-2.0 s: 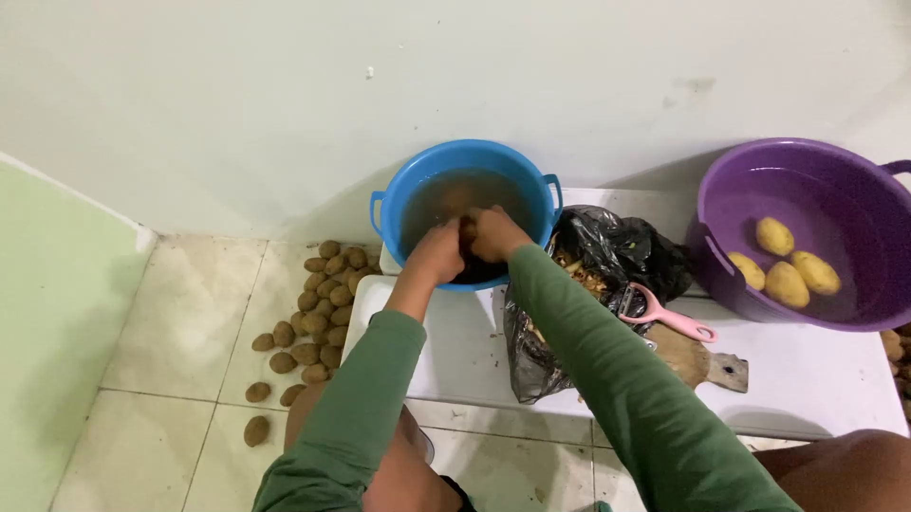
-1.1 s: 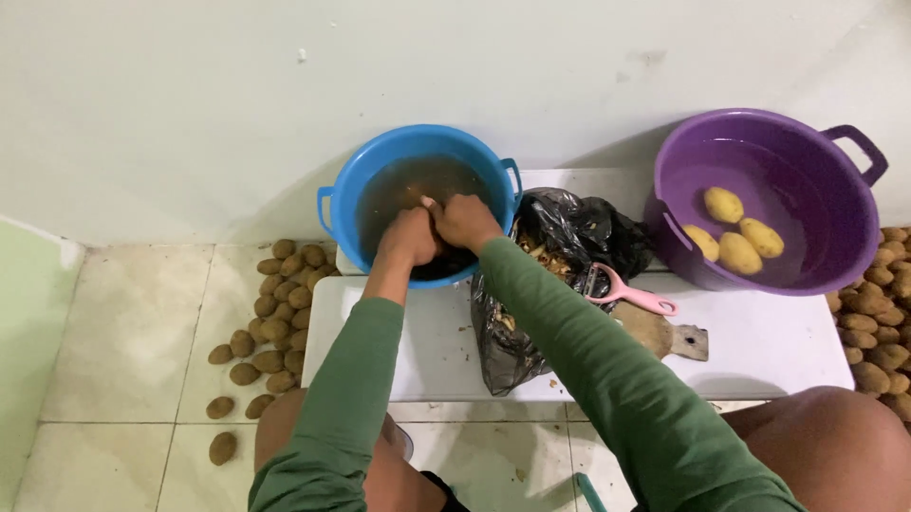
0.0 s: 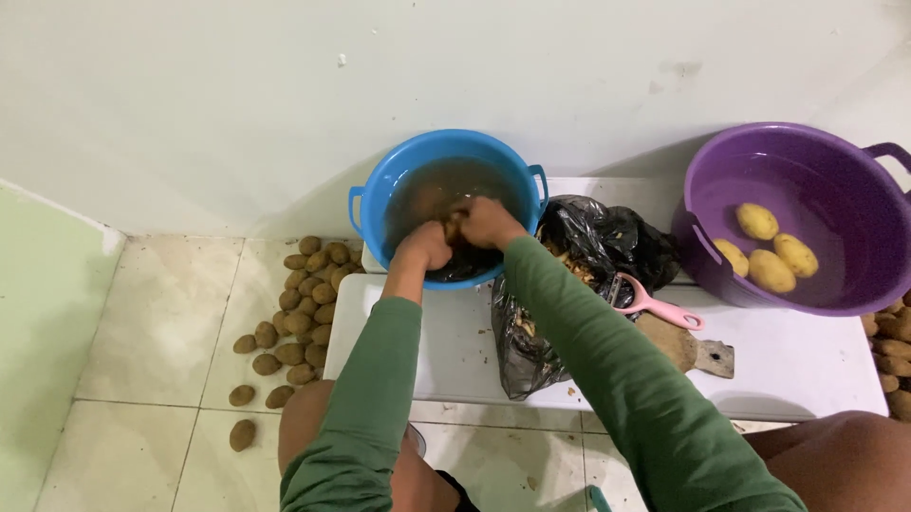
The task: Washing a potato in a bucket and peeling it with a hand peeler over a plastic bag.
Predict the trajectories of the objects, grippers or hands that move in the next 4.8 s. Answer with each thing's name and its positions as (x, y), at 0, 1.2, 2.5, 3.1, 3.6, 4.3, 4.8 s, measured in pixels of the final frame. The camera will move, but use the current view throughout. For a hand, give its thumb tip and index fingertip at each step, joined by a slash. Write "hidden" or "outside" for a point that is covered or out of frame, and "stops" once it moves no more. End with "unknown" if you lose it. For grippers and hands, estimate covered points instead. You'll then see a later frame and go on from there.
potato: (453, 228) (456, 216) (465, 207) (453, 211) (463, 226) (452, 201) (457, 181)
left hand: (447, 251)/(445, 236) (440, 235)/(439, 208) (459, 181)/(457, 190) (437, 175)/(450, 199) (435, 211)/(436, 214) (427, 175)/(443, 189) (443, 171)/(457, 167)
right hand: (450, 213)/(451, 212) (477, 231)/(474, 215) (472, 178)/(473, 202) (432, 192)/(438, 182) (483, 236)/(479, 220) (464, 185)/(463, 204) (472, 157)/(461, 177)

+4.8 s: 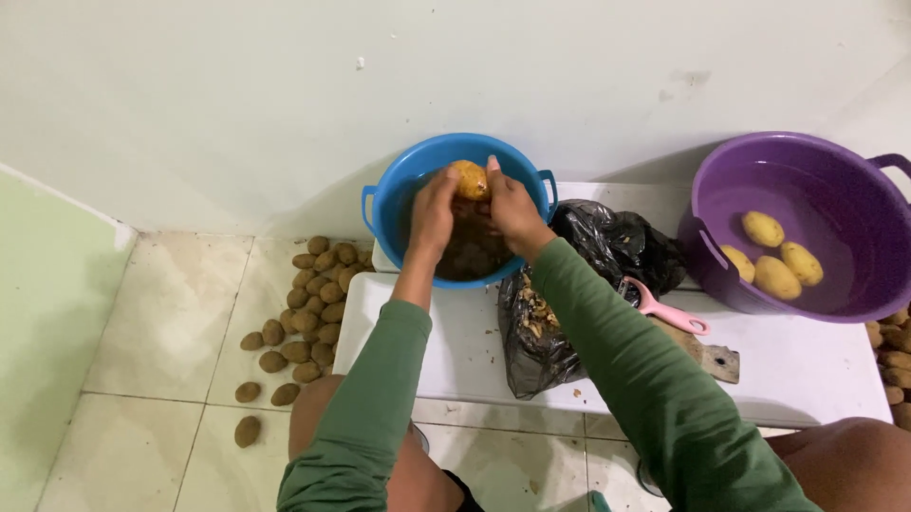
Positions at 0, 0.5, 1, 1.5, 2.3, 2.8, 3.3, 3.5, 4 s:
potato: (470, 181) (462, 183) (434, 196) (451, 202) (451, 220) (450, 198) (443, 213) (470, 217) (498, 209)
pink hand peeler: (653, 306) (653, 306) (653, 306) (653, 306) (641, 302) (645, 299) (634, 270) (622, 259) (620, 262)
left hand: (457, 170)/(470, 167) (493, 189)/(463, 165) (427, 172)/(428, 176) (458, 196)/(447, 181) (452, 209)/(440, 193) (471, 212)/(438, 177) (462, 205)/(434, 187) (460, 201)/(461, 188) (504, 202)/(487, 192)
right hand: (485, 157)/(473, 178) (510, 137)/(508, 133) (494, 163)/(497, 177) (498, 216)/(499, 200) (661, 311)/(657, 302) (655, 294)/(666, 296) (642, 291)/(643, 267) (631, 279)/(627, 254) (626, 276)/(621, 258)

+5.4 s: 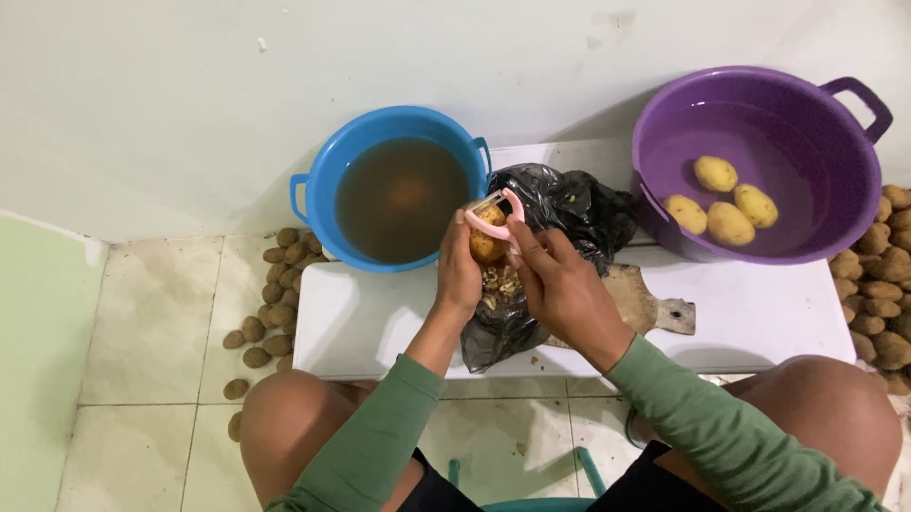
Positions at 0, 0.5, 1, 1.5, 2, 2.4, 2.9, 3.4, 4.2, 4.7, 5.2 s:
potato: (487, 235) (480, 224) (478, 220) (480, 215) stops
left hand: (464, 215)/(480, 201) (458, 205)/(478, 194) (444, 197)/(485, 215) (449, 193)/(485, 207) (451, 193)/(486, 204) (457, 193)/(486, 200) (452, 188)/(488, 207) stops
right hand: (517, 261)/(509, 222) (513, 270)/(501, 224) (511, 273)/(499, 223) (508, 272)/(503, 223) (507, 273)/(501, 225) (507, 274)/(501, 226) (507, 278)/(503, 229) stops

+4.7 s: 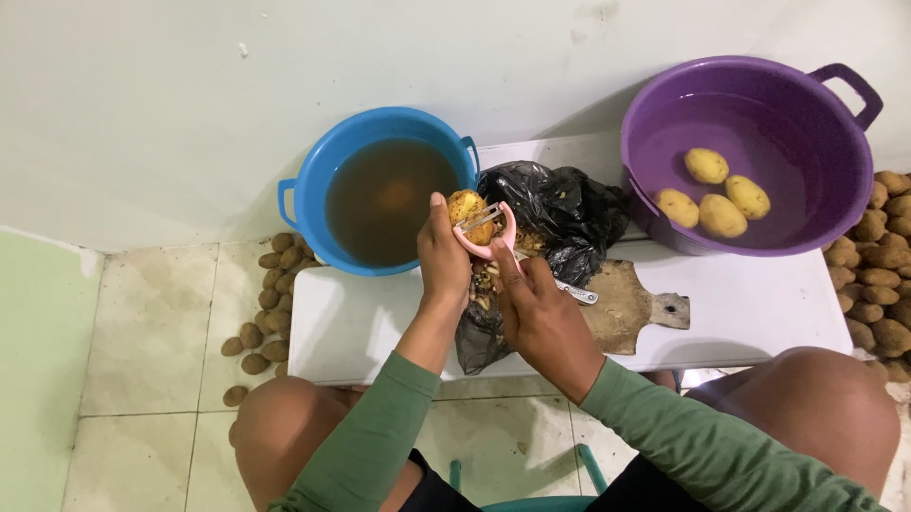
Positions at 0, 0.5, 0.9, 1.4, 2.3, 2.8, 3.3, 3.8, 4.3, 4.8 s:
potato: (470, 218) (469, 217) (467, 216) (465, 215) (456, 226) (454, 225) (443, 218) (451, 220) (447, 222) (420, 213)
pink hand peeler: (497, 247) (496, 249) (495, 249) (495, 250) (487, 259) (489, 261) (485, 270) (493, 267) (495, 273) (529, 276)
left hand: (438, 196)/(477, 206) (439, 192)/(481, 210) (436, 190)/(476, 209) (434, 191)/(474, 207) (434, 197)/(473, 209) (435, 196)/(477, 206) (416, 187)/(462, 196) (427, 192)/(465, 201) (423, 195)/(453, 201) (389, 176)/(435, 183)
right hand: (504, 287)/(494, 240) (505, 289)/(495, 241) (509, 292)/(494, 242) (510, 292)/(493, 243) (505, 298)/(484, 256) (503, 301)/(486, 256) (503, 307)/(484, 264) (508, 306)/(491, 263) (515, 313)/(493, 268) (540, 299)/(529, 268)

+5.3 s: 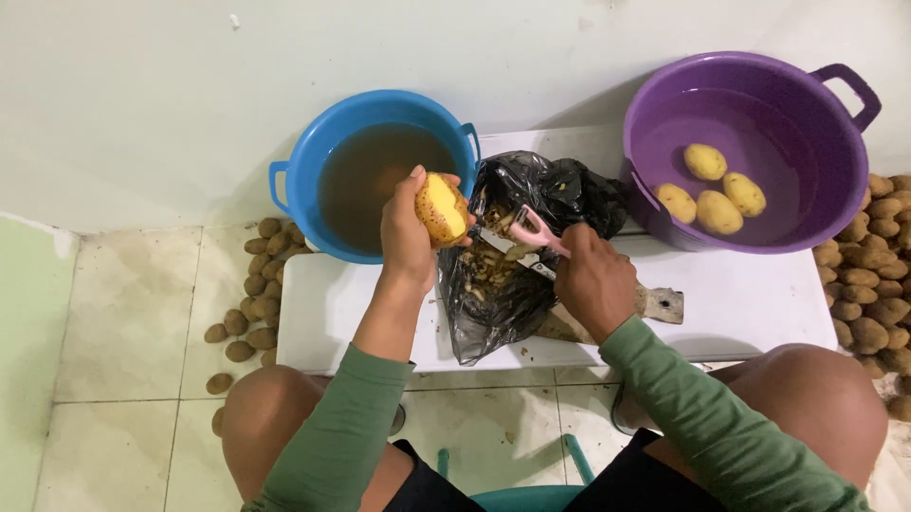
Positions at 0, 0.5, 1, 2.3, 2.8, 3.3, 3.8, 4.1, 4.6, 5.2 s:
potato: (441, 208) (437, 205) (430, 206) (481, 217) (491, 228) (487, 221) (492, 235) (495, 238) (491, 228) (471, 211)
pink hand peeler: (544, 239) (551, 259) (591, 250) (549, 200) (516, 222) (555, 209) (531, 229) (528, 234) (523, 234) (514, 243)
knife with patterned handle: (521, 255) (526, 256) (544, 254) (594, 267) stops
left hand: (418, 169)/(459, 181) (413, 167)/(455, 179) (406, 166)/(449, 178) (454, 191)/(487, 181) (465, 195)/(495, 200) (460, 189)/(491, 187) (470, 202)/(495, 204) (473, 201)/(502, 209) (470, 194)/(500, 200) (449, 184)/(479, 184)
right hand: (568, 251)/(570, 246) (565, 289)/(582, 280) (580, 285)/(587, 292) (571, 221)/(552, 206) (532, 249)/(518, 218) (584, 226)/(568, 214) (539, 245)/(538, 211) (536, 254)/(530, 217) (530, 262)/(524, 221) (517, 273)/(513, 231)

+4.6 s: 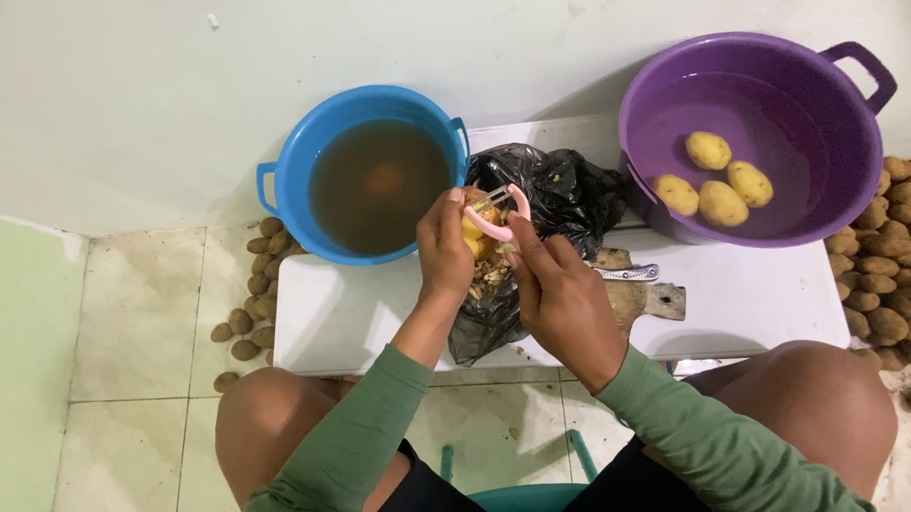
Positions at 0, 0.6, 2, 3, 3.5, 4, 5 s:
potato: (478, 226) (458, 209) (440, 202) (406, 188) (445, 200) (470, 219) (462, 210)
pink hand peeler: (511, 232) (501, 241) (494, 250) (503, 249) (556, 208) (506, 224) (498, 232)
left hand: (455, 192)/(488, 196) (433, 182)/(466, 180) (395, 188)/(421, 175) (353, 169)/(370, 156) (414, 168)/(441, 159) (442, 181)/(483, 186) (433, 176)/(474, 185)
right hand: (518, 260)/(511, 218) (506, 271)/(500, 228) (501, 280)/(493, 236) (513, 274)/(503, 240) (568, 227)/(565, 196) (519, 253)/(521, 207) (515, 263)/(512, 218)

